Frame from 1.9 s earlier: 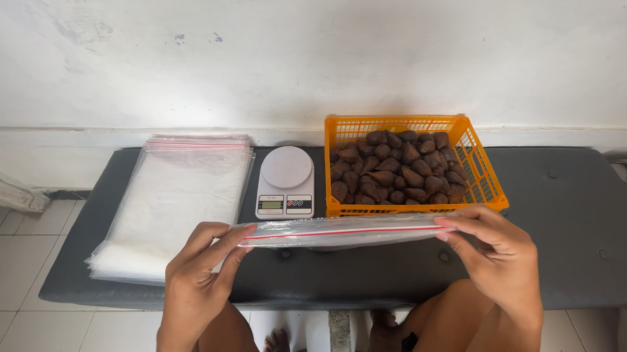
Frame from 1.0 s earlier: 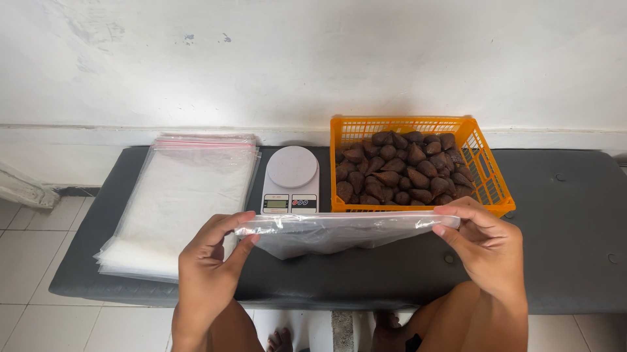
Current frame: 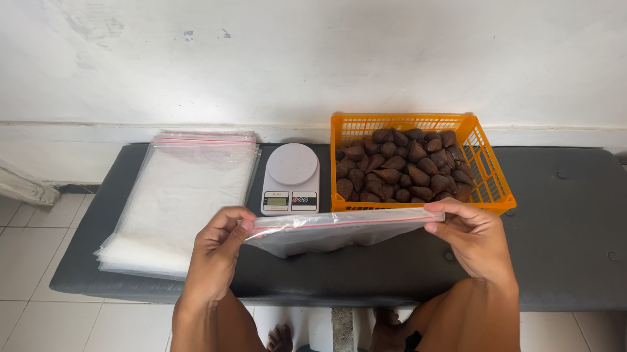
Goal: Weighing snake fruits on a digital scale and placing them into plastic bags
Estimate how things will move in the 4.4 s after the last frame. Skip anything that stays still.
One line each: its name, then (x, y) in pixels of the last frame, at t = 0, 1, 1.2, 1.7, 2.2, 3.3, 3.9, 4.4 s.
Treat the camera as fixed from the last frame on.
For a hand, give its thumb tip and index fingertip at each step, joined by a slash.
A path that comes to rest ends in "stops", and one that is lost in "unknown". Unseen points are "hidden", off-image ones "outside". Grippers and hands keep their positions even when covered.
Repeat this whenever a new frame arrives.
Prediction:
clear zip bag with snake fruits: (340, 233) (337, 234) (338, 240) (335, 250) (339, 250) (334, 246) stops
left hand: (246, 222)/(253, 221) (260, 228)/(266, 224) (266, 231)/(271, 227) (316, 269)/(305, 239) (322, 270)/(311, 254) (312, 258)/(316, 248) (322, 261)/(319, 248) (316, 251)/(315, 259)
right hand: (427, 227)/(428, 206) (413, 227)/(410, 203) (380, 241)/(390, 204) (331, 263)/(331, 256) (346, 266)/(345, 256) (349, 247)/(348, 248) (342, 267)/(345, 251) (363, 247)/(340, 244)

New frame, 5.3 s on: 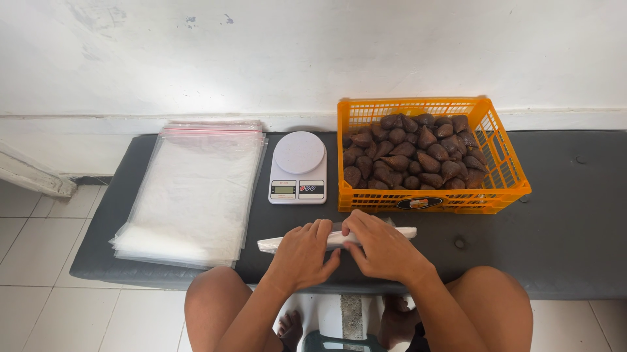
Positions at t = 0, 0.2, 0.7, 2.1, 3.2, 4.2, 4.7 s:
clear zip bag with snake fruits: (337, 237) (336, 235) (336, 238) (336, 236) (405, 243) (529, 120) (531, 126)
left hand: (337, 250)/(328, 238) (329, 246)/(327, 237) (336, 253)/(330, 237) (326, 244)/(325, 235) (278, 229)/(275, 206) unknown
right hand: (349, 244)/(348, 238) (348, 240)/(349, 238) (350, 236)/(343, 232) (341, 243)/(346, 235) (445, 229)/(427, 220) (541, 117)/(551, 102) (500, 128)/(539, 98)

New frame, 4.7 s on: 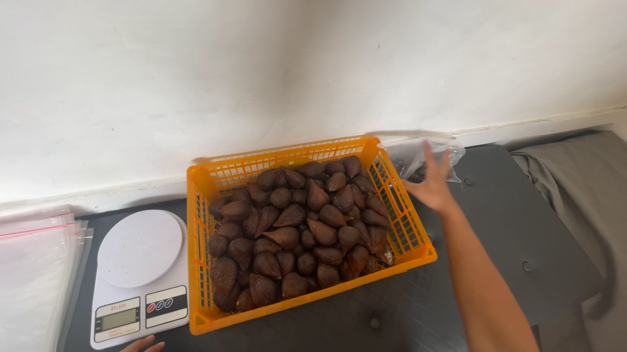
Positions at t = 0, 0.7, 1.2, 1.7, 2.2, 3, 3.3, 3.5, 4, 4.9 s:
empty clear zip bag: (31, 284) (31, 284) (31, 284) (33, 314) (4, 339) outside outside outside outside outside
right hand: (392, 180)/(423, 141) (407, 185)/(444, 149) (270, 305)/(263, 272) outside outside outside outside outside (265, 257)/(265, 245) (239, 220)/(236, 194)

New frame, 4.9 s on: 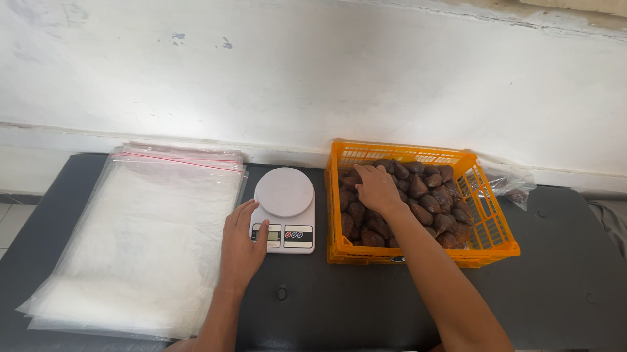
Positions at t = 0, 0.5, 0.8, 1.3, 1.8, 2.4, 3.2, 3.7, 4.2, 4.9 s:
brown snake fruit: (361, 177) (346, 167) (292, 176) (281, 174) stops
brown snake fruit: (388, 215) (388, 215) (388, 215) (388, 215) (388, 215) (388, 215) (388, 211) (393, 206) (294, 212) (278, 186)
small brown snake fruit: hidden hidden hidden hidden hidden hidden hidden hidden (290, 222) (231, 209)
left hand: (265, 221)/(258, 203) (265, 217)/(258, 200) (256, 217)/(247, 200) (251, 213)/(243, 197) (251, 215)/(243, 199) (252, 215)/(243, 198) (265, 231)/(258, 214) (266, 230)/(260, 212) (290, 231)/(286, 216) (237, 210)/(232, 201)
right hand: (358, 185)/(357, 167) (342, 172)/(348, 158) (300, 183)/(292, 170) (290, 179)/(286, 172) (292, 176)/(282, 170) (298, 171)/(292, 155) (391, 221)/(391, 202) (400, 213)/(402, 201) (304, 218)/(295, 212) (284, 193)/(284, 175)

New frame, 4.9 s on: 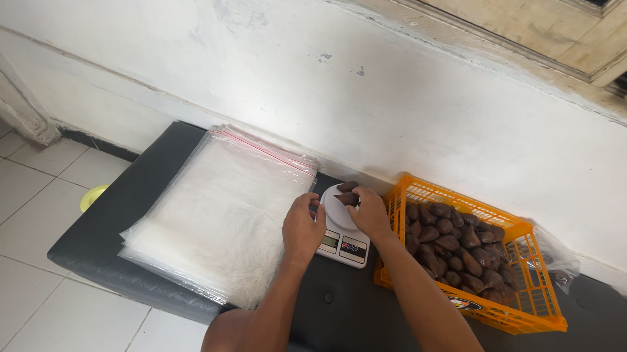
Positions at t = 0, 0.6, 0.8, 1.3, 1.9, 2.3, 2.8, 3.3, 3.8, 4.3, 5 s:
brown snake fruit: hidden hidden hidden hidden hidden hidden (445, 244) (466, 238) (369, 194) (364, 194) (364, 194)
left hand: (321, 207)/(316, 198) (320, 204)/(315, 195) (320, 206)/(315, 196) (319, 205)/(314, 195) (326, 215)/(323, 203) (324, 223)/(322, 210) (327, 225)/(324, 213) (328, 224)/(325, 211) (324, 216)/(321, 203) stops
right hand: (350, 206)/(354, 191) (337, 205)/(346, 191) (342, 202)/(348, 190) (341, 201)/(351, 188) (452, 232)/(463, 225) (421, 253)/(428, 248) (442, 248)/(441, 236) (462, 229)/(459, 226) (367, 199)/(371, 186) (362, 196)/(365, 184) (362, 195)/(370, 180)

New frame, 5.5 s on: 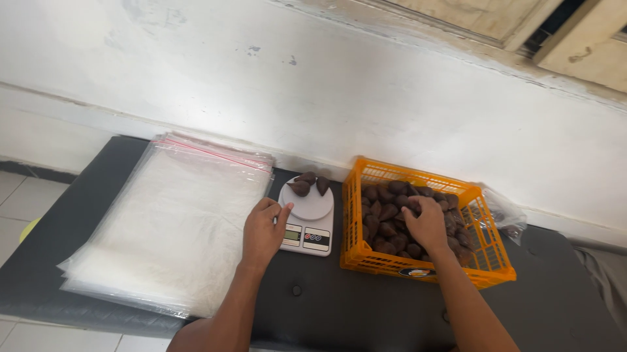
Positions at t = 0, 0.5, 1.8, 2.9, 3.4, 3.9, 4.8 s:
brown snake fruit: hidden (404, 225) (406, 223) (391, 230) (391, 209) (299, 204) (303, 205)
left hand: (291, 205)/(280, 223) (274, 214)/(273, 203) (275, 216)/(272, 204) (282, 221)/(281, 210) (285, 222)/(284, 211) (281, 210)/(277, 199) (301, 237)/(299, 211)
right hand: (403, 209)/(409, 200) (399, 228)/(401, 220) (402, 228)/(406, 222) (406, 227)/(401, 224) (407, 208)/(405, 203) (313, 208)/(312, 205) (310, 222)/(309, 210)

